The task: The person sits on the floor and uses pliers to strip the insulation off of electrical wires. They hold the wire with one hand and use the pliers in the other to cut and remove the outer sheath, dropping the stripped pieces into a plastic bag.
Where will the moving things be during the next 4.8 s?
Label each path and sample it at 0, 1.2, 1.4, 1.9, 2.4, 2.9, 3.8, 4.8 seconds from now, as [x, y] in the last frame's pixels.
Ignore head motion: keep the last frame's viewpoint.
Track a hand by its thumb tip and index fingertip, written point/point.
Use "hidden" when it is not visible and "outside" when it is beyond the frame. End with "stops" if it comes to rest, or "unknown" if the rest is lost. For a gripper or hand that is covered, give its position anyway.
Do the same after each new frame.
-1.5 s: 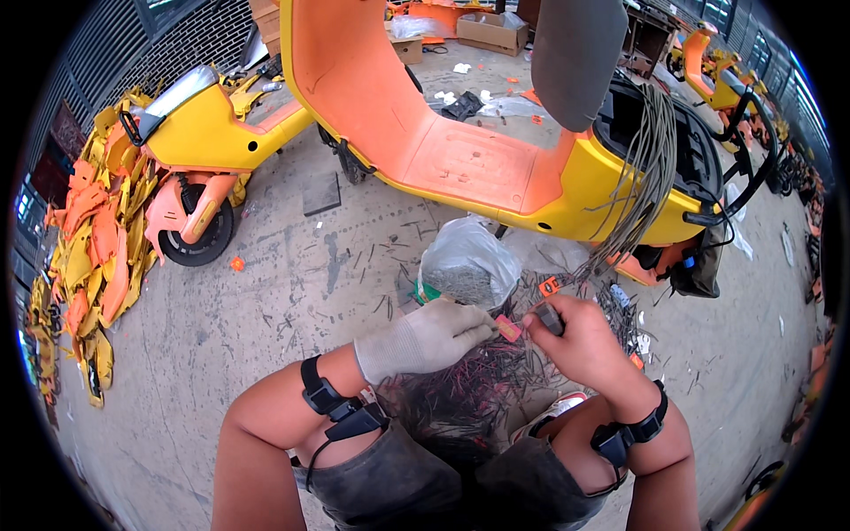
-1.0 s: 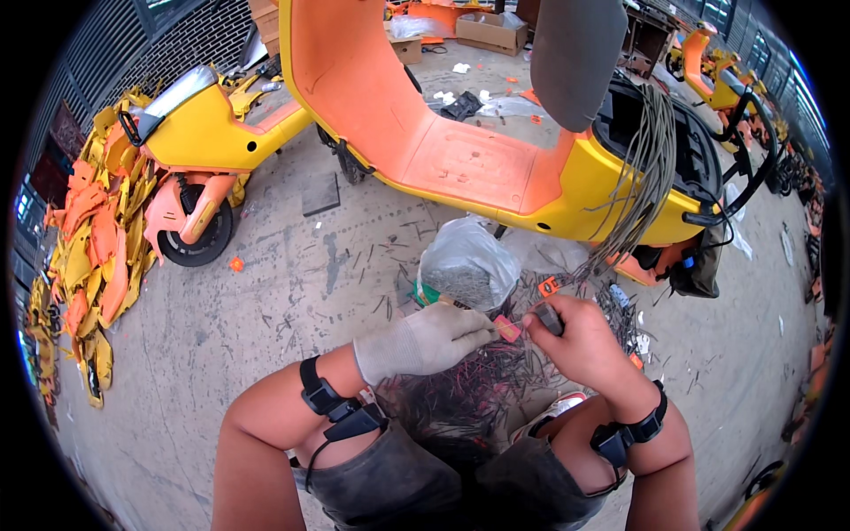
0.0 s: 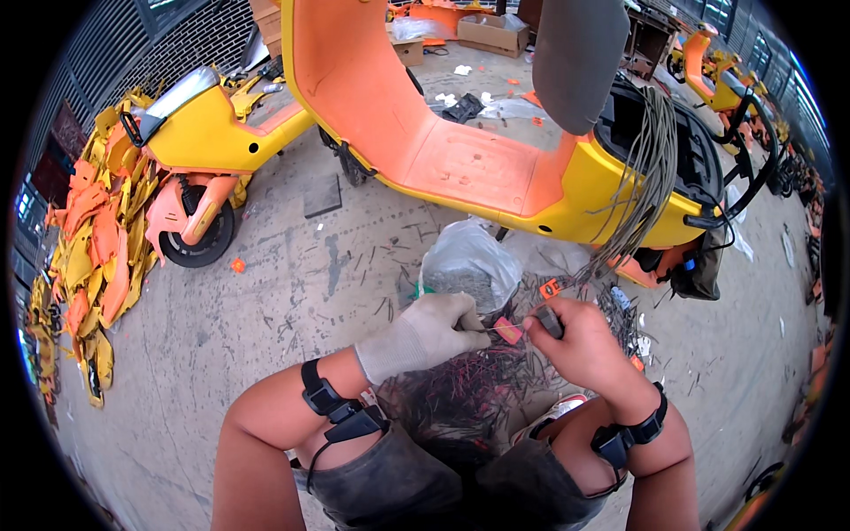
thin inner wire strands: [505, 328] [506, 323] [505, 328] [503, 327] [505, 329] [505, 326] [511, 318] [494, 283]
left hand: [479, 337]/[473, 328] [482, 339]/[481, 324] [483, 338]/[482, 327] [481, 332]/[485, 321] [481, 335]/[484, 325] [482, 337]/[482, 329] [485, 330]/[484, 319] [484, 288]/[495, 299]
right hand: [529, 327]/[540, 322] [530, 323]/[542, 320] [530, 323]/[543, 321] [530, 323]/[542, 321] [530, 325]/[542, 320] [533, 321]/[545, 318] [536, 315]/[551, 322] [578, 245]/[556, 273]

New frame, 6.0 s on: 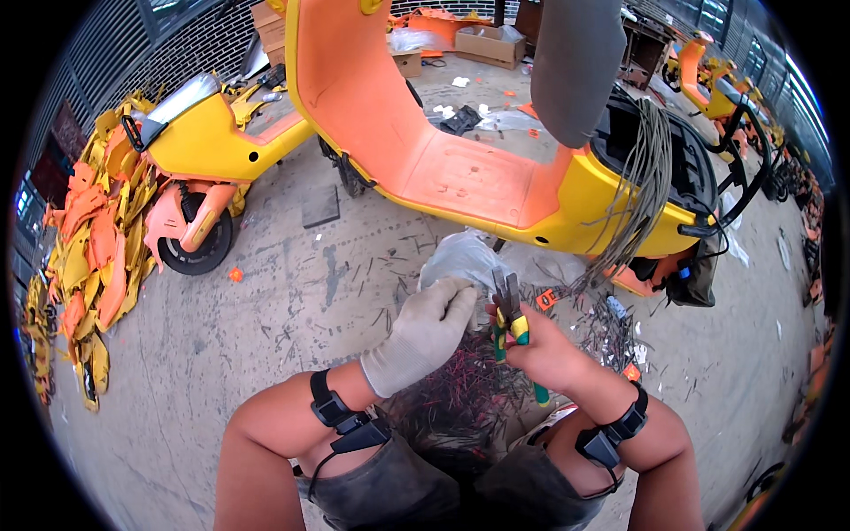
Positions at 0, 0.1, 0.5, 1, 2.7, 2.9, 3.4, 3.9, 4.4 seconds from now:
thin inner wire strands: [483, 288] [488, 294] [493, 306] [492, 311] [488, 339] [491, 339] [491, 339] [503, 312] hidden
left hand: [466, 292]/[470, 291] [475, 302]/[476, 299] [486, 314]/[485, 310] [486, 323]/[482, 314] [487, 329]/[485, 339] [488, 328]/[486, 343] [492, 325]/[492, 338] [497, 312]/[490, 296] [485, 261]/[471, 263]
right hand: [508, 357]/[489, 312] [507, 356]/[491, 315] [503, 361]/[493, 314] [506, 356]/[500, 316] [486, 358]/[502, 359] [489, 359]/[502, 362] [490, 354]/[500, 363] [508, 345]/[516, 332] [523, 335]/[530, 320]

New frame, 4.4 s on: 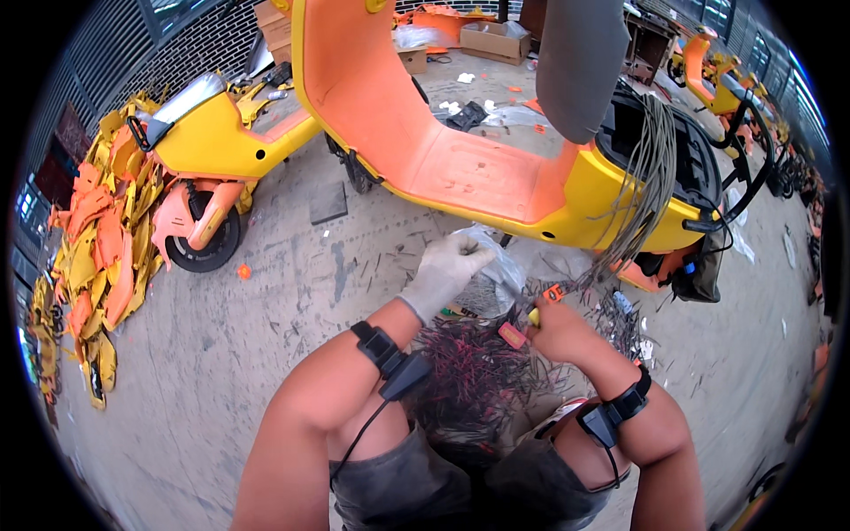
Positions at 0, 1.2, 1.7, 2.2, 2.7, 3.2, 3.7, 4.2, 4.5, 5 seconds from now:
green and yellow pliers: [534, 317] hidden hidden [569, 342] [577, 337] [576, 337] [580, 341] [545, 322] [543, 322] [576, 293]
short gray sheathed cable: hidden hidden hidden hidden hidden hidden hidden [508, 328] [508, 330] [499, 269]
left hand: [493, 255]/[479, 256] [488, 428]/[519, 474] [491, 433]/[491, 482] [477, 439]/[520, 489] [477, 443]/[524, 490] [481, 447]/[516, 497] [497, 440]/[520, 465] [512, 351]/[508, 353] [517, 345]/[512, 355] [485, 300]/[487, 313]

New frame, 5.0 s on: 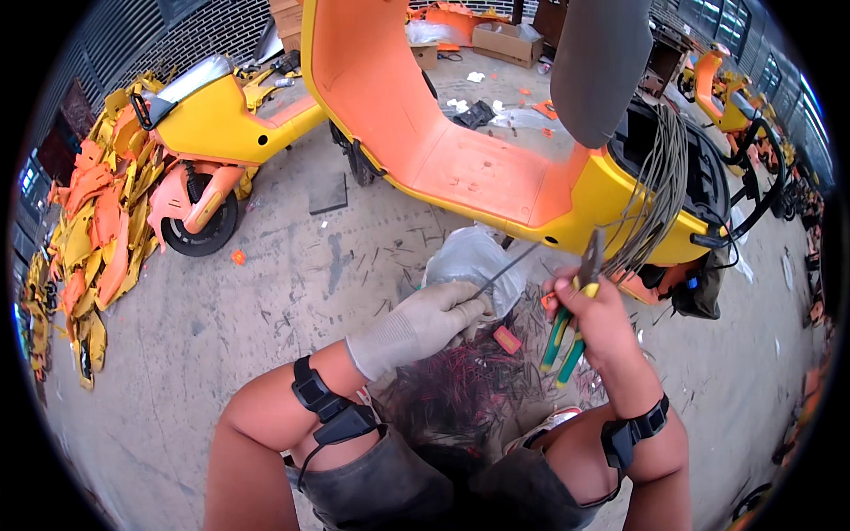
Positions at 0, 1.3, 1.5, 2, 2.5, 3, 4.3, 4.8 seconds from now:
green and yellow pliers: [578, 303] [509, 338] [509, 331] [513, 321] stops
short gray sheathed cable: [499, 273] [506, 305] [503, 295] [513, 279] [511, 287] [511, 283] stops
left hand: [483, 306]/[483, 319] [506, 318]/[486, 316] [501, 299]/[485, 300] [486, 307]/[484, 297] [478, 310]/[477, 312] [481, 313]/[478, 303] [476, 302]/[476, 306] [485, 307]/[490, 327]
right hand: [556, 286]/[555, 279] [491, 342]/[498, 316] [493, 344]/[496, 309] [502, 357]/[498, 317] [515, 365]/[488, 329] [489, 348]/[491, 335] [493, 341]/[502, 310] [494, 348]/[497, 310]

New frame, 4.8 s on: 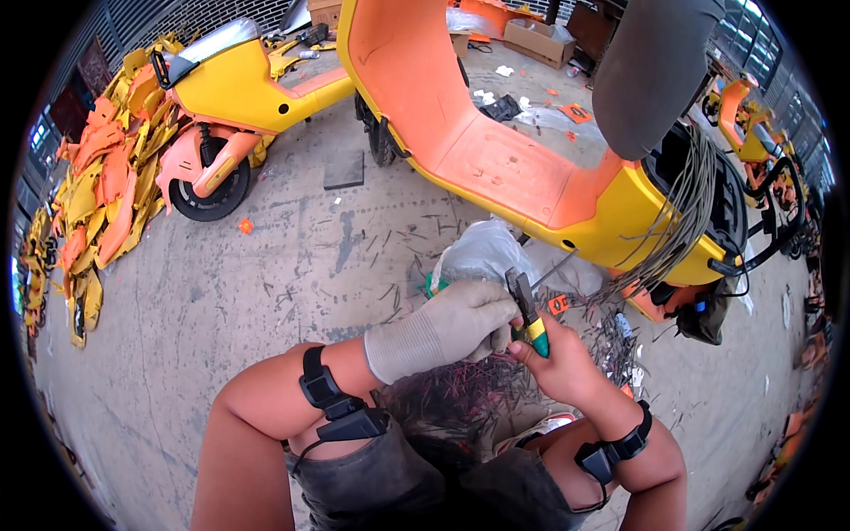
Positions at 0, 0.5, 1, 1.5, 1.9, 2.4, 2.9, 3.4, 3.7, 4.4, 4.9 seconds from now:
green and yellow pliers: [533, 327] [535, 327] [535, 331] [532, 322] [564, 325] [582, 332] [581, 328] [566, 324] [563, 325] [572, 318] [573, 320]
short gray sheathed cable: [539, 280] [541, 278] [538, 282] [539, 267] [537, 259] [570, 302] [575, 295] [555, 289] [551, 284] [564, 288] [562, 295]
left hand: [513, 306]/[514, 327] [515, 308]/[508, 318] [516, 312]/[504, 321] [506, 298]/[508, 295] [509, 292]/[520, 299] [525, 325]/[531, 345] [535, 326]/[533, 350] [523, 326]/[511, 328] [517, 326]/[508, 324] [540, 310]/[526, 341] [537, 318]/[528, 334]
right hand: [512, 348]/[518, 309] [509, 347]/[523, 320] [511, 345]/[527, 329] [510, 344]/[523, 304] [536, 320]/[545, 305] [548, 325]/[547, 280] [542, 317]/[551, 301] [528, 312]/[548, 310] [530, 301]/[549, 306] [540, 307]/[542, 286] [536, 307]/[548, 303]

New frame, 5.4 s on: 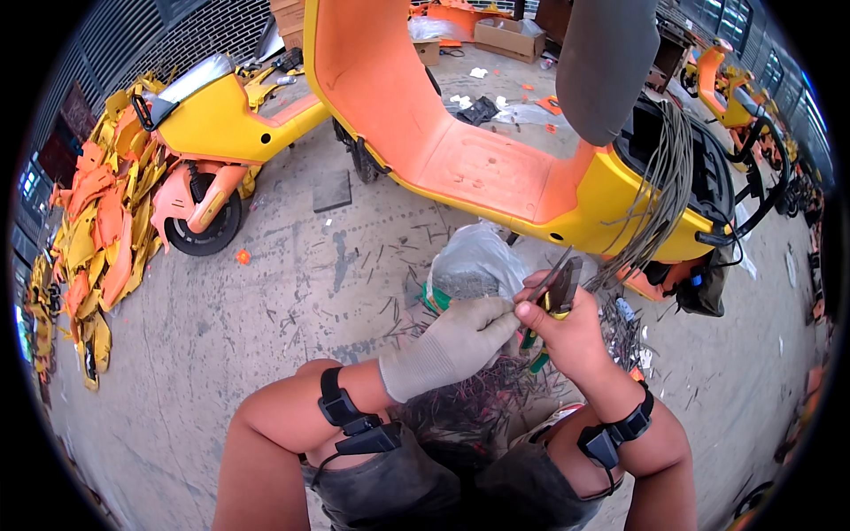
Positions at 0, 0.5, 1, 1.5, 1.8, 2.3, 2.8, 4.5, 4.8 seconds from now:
green and yellow pliers: [554, 309] [550, 315] [585, 286] [585, 282] [595, 286] [553, 316] [555, 311] [546, 327] [528, 343]
short gray sheathed cable: [542, 281] [537, 294] [543, 295] [540, 287] [517, 275] [510, 271] [520, 302] [504, 305] [503, 294]
left hand: [518, 316]/[514, 333] [516, 324]/[516, 342] [511, 329]/[514, 346] [507, 322]/[511, 338] [485, 312]/[493, 319] [493, 304]/[498, 306] [511, 317]/[517, 326] [491, 291]/[496, 292] [492, 294]/[497, 294]
right hand: [515, 305]/[525, 289] [516, 304]/[524, 300] [557, 268]/[563, 263] [570, 250]/[573, 250] [566, 268]/[573, 266] [519, 306]/[519, 298] [527, 287]/[521, 287] [511, 334]/[514, 304] [511, 360]/[498, 327]

